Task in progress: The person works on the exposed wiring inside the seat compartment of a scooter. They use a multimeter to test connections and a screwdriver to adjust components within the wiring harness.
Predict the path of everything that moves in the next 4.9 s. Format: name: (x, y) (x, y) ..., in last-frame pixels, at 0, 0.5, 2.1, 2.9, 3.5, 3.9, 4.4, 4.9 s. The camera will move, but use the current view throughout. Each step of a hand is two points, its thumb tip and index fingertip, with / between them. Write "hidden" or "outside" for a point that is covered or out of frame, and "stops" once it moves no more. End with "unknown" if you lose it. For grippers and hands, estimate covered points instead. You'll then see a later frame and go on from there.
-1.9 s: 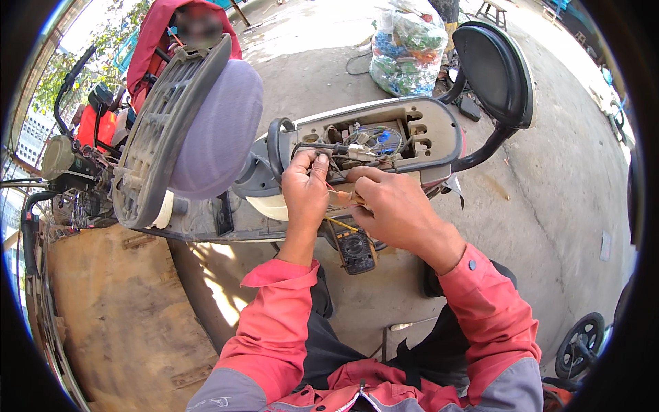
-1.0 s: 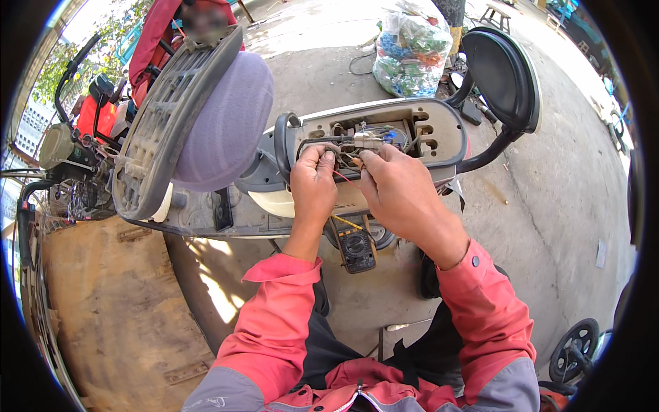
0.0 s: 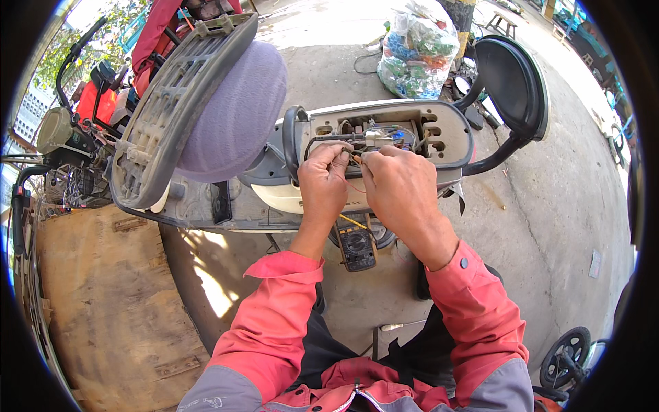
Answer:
thin red test lead: (355, 187) (357, 190) (359, 188) (368, 189) (366, 187) stops
right hand: (367, 164)/(375, 170) (371, 164)/(378, 172) (366, 173)/(375, 172) (383, 163)/(383, 163) (376, 165)/(377, 166) (374, 167)/(375, 166) (377, 168)/(379, 166) (380, 160)/(382, 160)

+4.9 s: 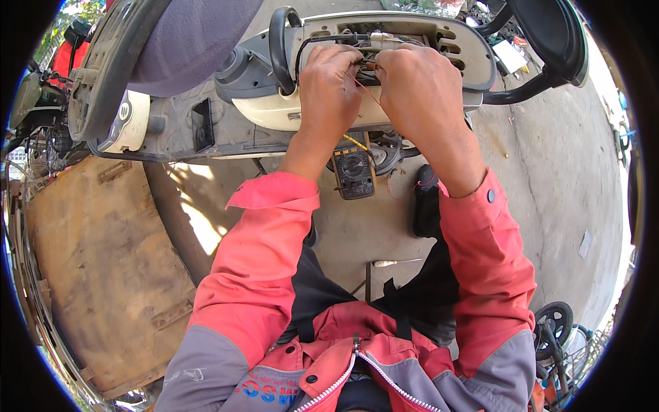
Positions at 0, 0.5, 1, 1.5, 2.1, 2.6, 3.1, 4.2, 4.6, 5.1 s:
orange test probe: (370, 66) (369, 66) (371, 67) (380, 69) (384, 69) stops
thin red test lead: (371, 96) (371, 96) (373, 97) (377, 103) (388, 109) (402, 105) (445, 114) (452, 144) (455, 132) (455, 110)
right hand: (388, 71)/(390, 72) (385, 69)/(387, 66) (385, 71)/(385, 66) (393, 73)/(392, 67) (406, 74)/(409, 68) (436, 65)/(449, 64) (400, 208)/(401, 207) (390, 194)/(391, 191) (376, 208)/(376, 206) (388, 194)/(391, 194)

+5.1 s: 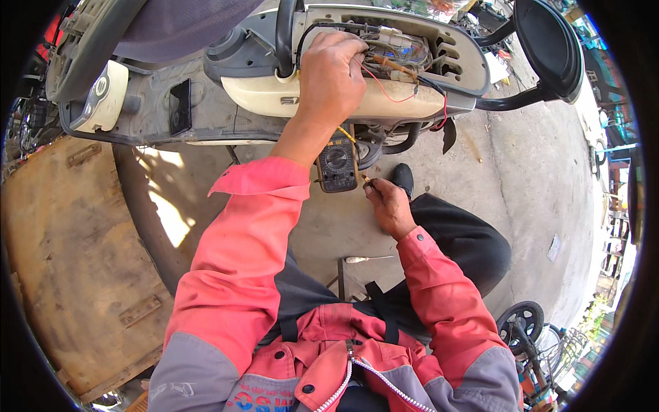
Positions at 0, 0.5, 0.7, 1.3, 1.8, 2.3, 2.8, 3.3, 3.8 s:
right hand: (368, 189)/(371, 190) (360, 186)/(367, 187) (360, 186)/(366, 186) (357, 186)/(364, 188) (353, 178)/(361, 186) (353, 174)/(356, 181) (353, 174)/(356, 179) (343, 176)/(352, 178) (341, 176)/(350, 181)

